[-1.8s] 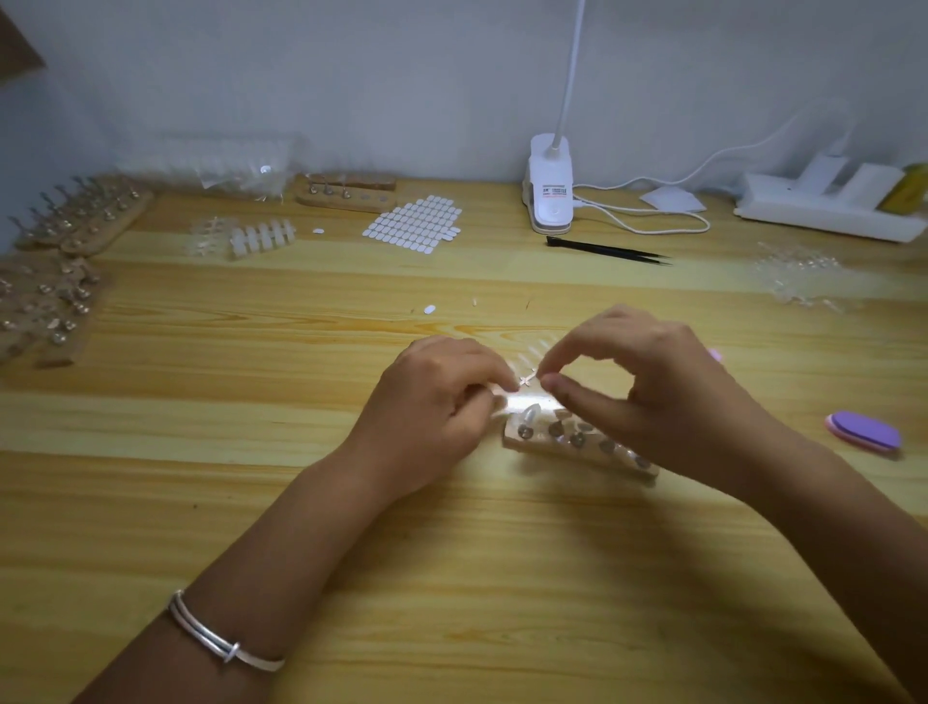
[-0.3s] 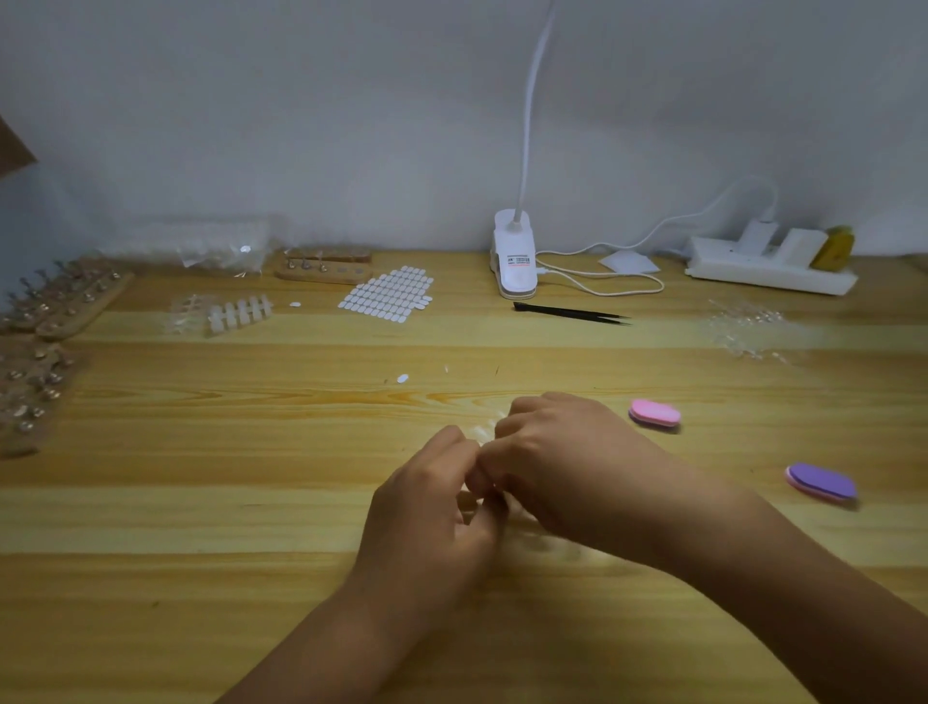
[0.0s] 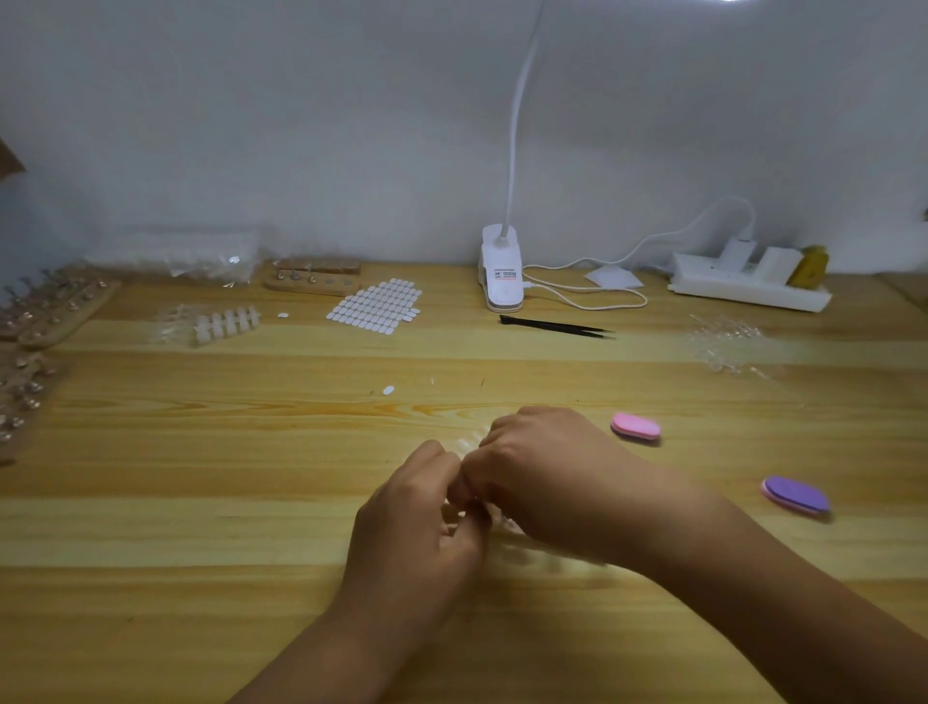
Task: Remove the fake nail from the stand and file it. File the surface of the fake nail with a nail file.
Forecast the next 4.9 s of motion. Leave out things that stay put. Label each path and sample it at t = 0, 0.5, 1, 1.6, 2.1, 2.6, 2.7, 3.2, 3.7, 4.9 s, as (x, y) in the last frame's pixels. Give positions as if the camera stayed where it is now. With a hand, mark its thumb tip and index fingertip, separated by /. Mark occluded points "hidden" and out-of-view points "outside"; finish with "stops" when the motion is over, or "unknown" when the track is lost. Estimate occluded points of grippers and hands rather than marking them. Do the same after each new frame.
purple-topped oval nail buffer: (796, 495) (796, 495) (796, 495) (796, 495) (772, 480) (749, 466) (693, 414) (618, 428) (595, 451) (561, 475)
fake nail on silver metal peg: hidden (486, 493) (484, 509) hidden hidden hidden (486, 509) (487, 501) (496, 507) (516, 499)
left hand: (479, 501)/(470, 512) (490, 492)/(462, 509) (498, 519)/(496, 501) (485, 490)/(468, 512) (475, 488)/(463, 514) (483, 498)/(479, 508) (492, 503)/(490, 498) (506, 524)/(502, 485) (493, 511)/(497, 511) (523, 517)/(524, 513)
right hand: (479, 480)/(443, 497) (495, 467)/(475, 451) (607, 492)/(599, 482) (600, 541)/(614, 527) (665, 437)/(668, 441) (741, 487)/(729, 465) (702, 439)/(674, 398) (633, 424)/(592, 417) (585, 477)/(591, 442) (579, 478)/(571, 440)

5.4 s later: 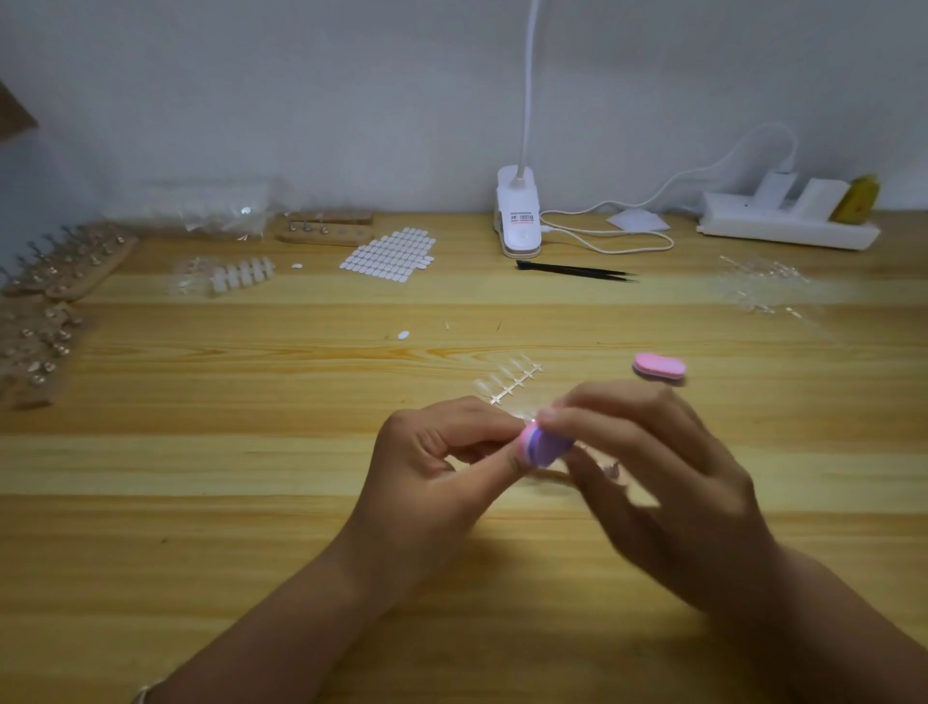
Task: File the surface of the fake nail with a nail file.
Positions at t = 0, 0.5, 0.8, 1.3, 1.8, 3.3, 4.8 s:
purple-topped oval nail buffer: (545, 443) (574, 410) (581, 399) (722, 371) hidden (723, 376) (723, 376)
pink-topped oval nail buffer: (660, 366) (660, 366) (660, 366) (660, 366) (636, 359) (545, 442) (542, 465)
fake nail on silver metal peg: (532, 423) (530, 423) (531, 425) (516, 409) (526, 420) (529, 421) (536, 426)
left hand: (554, 446)/(548, 440) (545, 440)/(541, 434) (538, 442)/(537, 431) (525, 430)/(527, 420) (535, 434)/(533, 424) (522, 424)/(551, 445) (535, 425)/(562, 453)
right hand: (574, 433)/(553, 402) (592, 414)/(580, 377) (598, 408)/(587, 370) (724, 383)/(723, 360) (633, 376)/(627, 348) (572, 438)/(557, 407) (560, 453)/(553, 427)

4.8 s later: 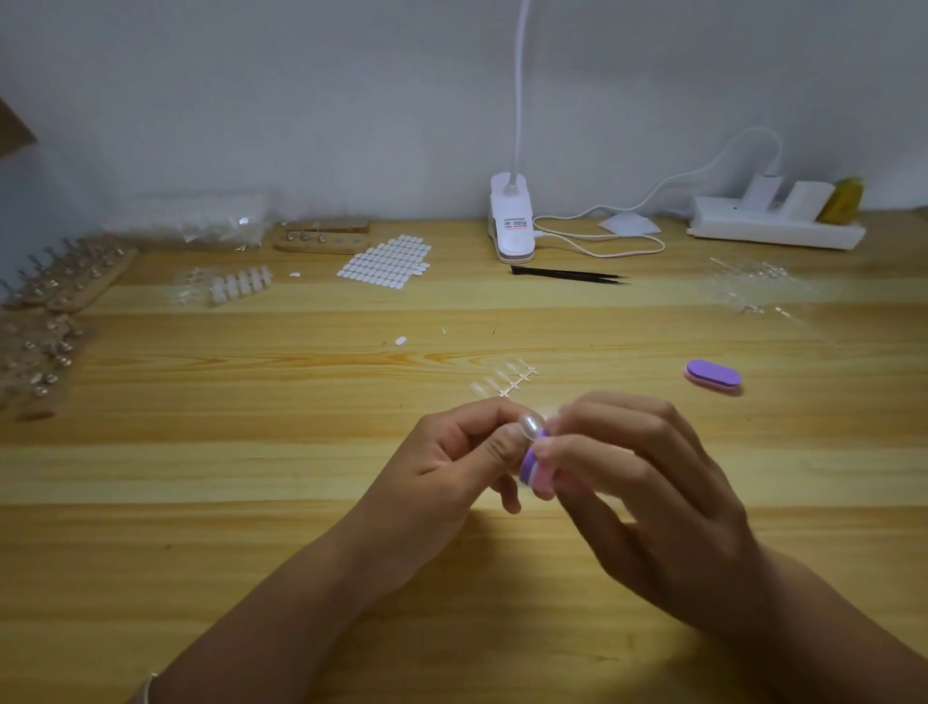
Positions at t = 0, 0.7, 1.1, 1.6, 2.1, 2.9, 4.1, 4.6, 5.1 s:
pink-topped oval nail buffer: (536, 464) (558, 431) (544, 449) (552, 441) (556, 433) (570, 419) (523, 469) (568, 419) (603, 384)
right hand: (554, 453)/(546, 427) (564, 433)/(559, 407) (557, 440)/(552, 415) (558, 441)/(555, 417) (562, 435)/(558, 413) (584, 420)/(580, 398) (550, 454)/(538, 424) (579, 417)/(562, 399) (614, 392)/(611, 367)

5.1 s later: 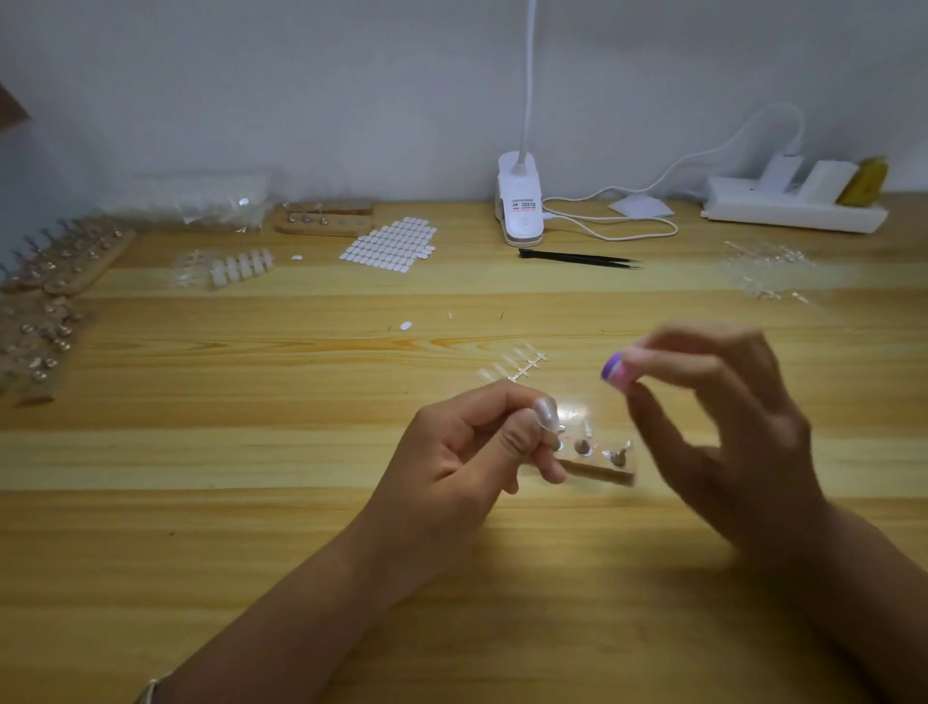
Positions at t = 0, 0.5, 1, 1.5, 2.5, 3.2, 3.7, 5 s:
pink-topped oval nail buffer: (618, 370) (581, 426) (585, 407) (542, 431) (550, 426) (591, 391) (592, 376) (571, 412)
fake nail on silver metal peg: (547, 415) (557, 419) (570, 426) (561, 435) (546, 450) (556, 424) (547, 389) (543, 410)
left hand: (537, 410)/(557, 434) (548, 411)/(559, 402) (580, 462)/(576, 385) (558, 450)/(560, 401) (557, 461)/(555, 435) (567, 452)/(564, 403) (559, 418)/(561, 376) (544, 418)/(557, 421)
right hand: (629, 379)/(628, 352) (589, 423)/(590, 393) (590, 416)/(589, 383) (573, 426)/(558, 382) (586, 427)/(563, 387) (604, 406)/(594, 366) (590, 396)/(600, 363) (592, 410)/(574, 380)

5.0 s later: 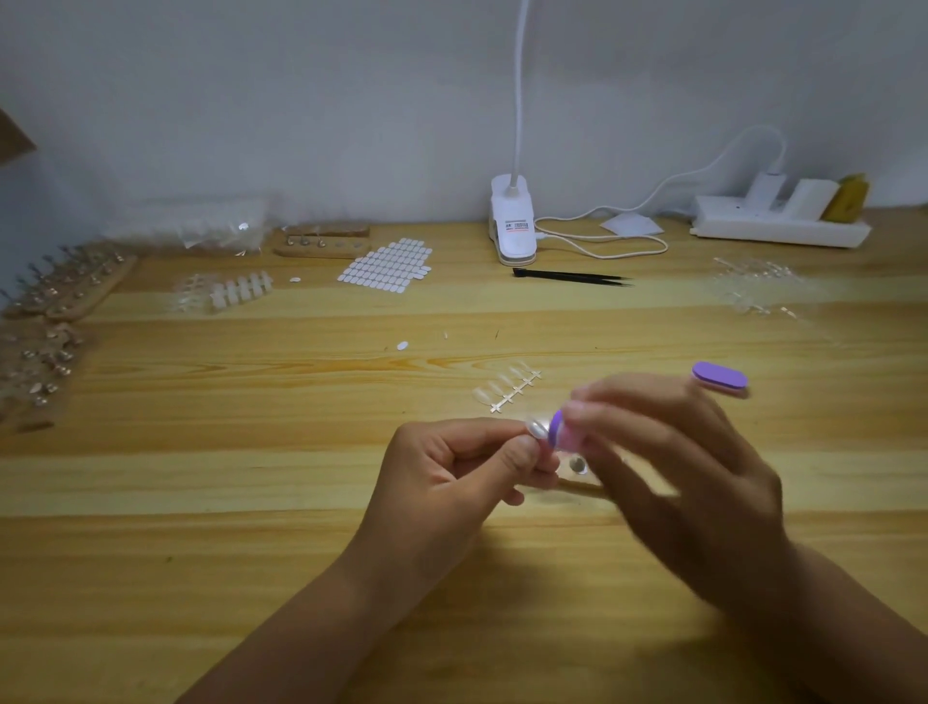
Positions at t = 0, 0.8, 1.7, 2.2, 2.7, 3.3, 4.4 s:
pink-topped oval nail buffer: (564, 431) (567, 418) (622, 390) (566, 444) (581, 454) (622, 433) (533, 442)
fake nail on silver metal peg: (536, 430) (532, 427) (517, 424) (495, 440) (495, 440) (498, 452) (498, 452)
fake nail on gold-topped metal peg: hidden hidden (529, 447) (528, 446) (524, 452) (540, 459) (541, 472)
left hand: (538, 438)/(551, 440) (524, 433)/(548, 446) (509, 426)/(522, 430) (511, 434)/(514, 432) (517, 455)/(510, 416) (552, 480)/(545, 419) (563, 490)/(525, 440)
right hand: (584, 428)/(565, 400) (588, 418)/(570, 395) (624, 401)/(609, 385) (539, 443)/(545, 436) (531, 443)/(537, 439) (561, 454)/(545, 444) (565, 437)/(548, 402)

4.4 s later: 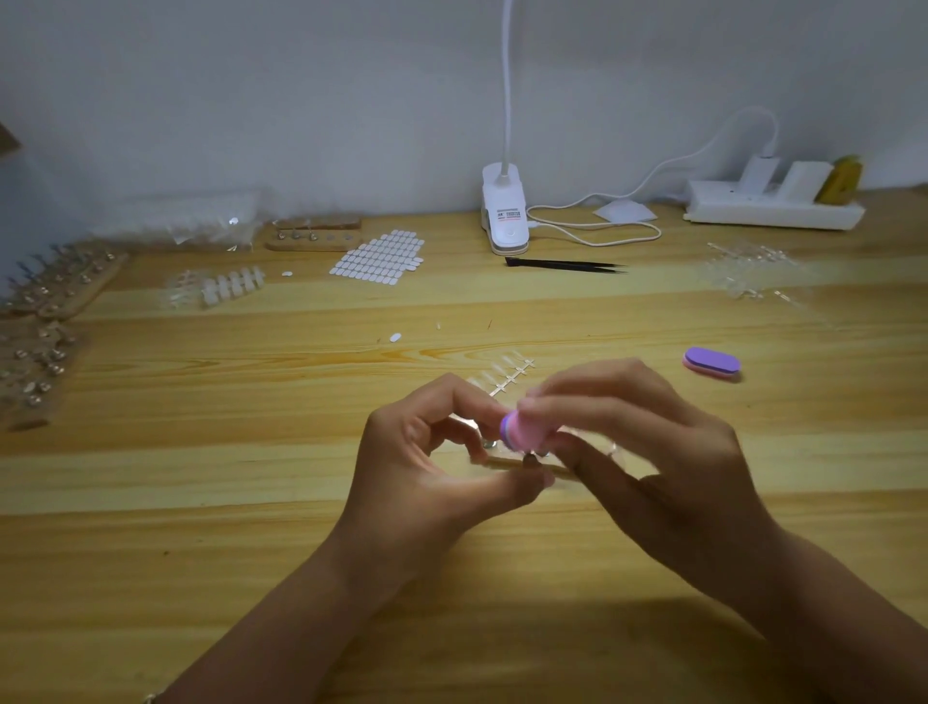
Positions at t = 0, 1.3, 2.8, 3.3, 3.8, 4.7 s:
pink-topped oval nail buffer: (522, 430) (556, 415) (577, 407) (566, 424) (544, 417) (511, 436)
fake nail on gold-topped metal peg: (529, 459) (525, 432) (527, 429) (531, 430) (533, 445) (527, 459)
left hand: (552, 477)/(514, 428) (552, 481)/(545, 425) (522, 458)/(549, 428) (527, 467)/(555, 425) (560, 488)/(542, 428) (546, 474)/(541, 432)
right hand: (554, 424)/(536, 389) (575, 417)/(558, 397) (585, 414)/(589, 389) (573, 427)/(568, 402) (569, 412)/(549, 385) (557, 426)/(521, 406)

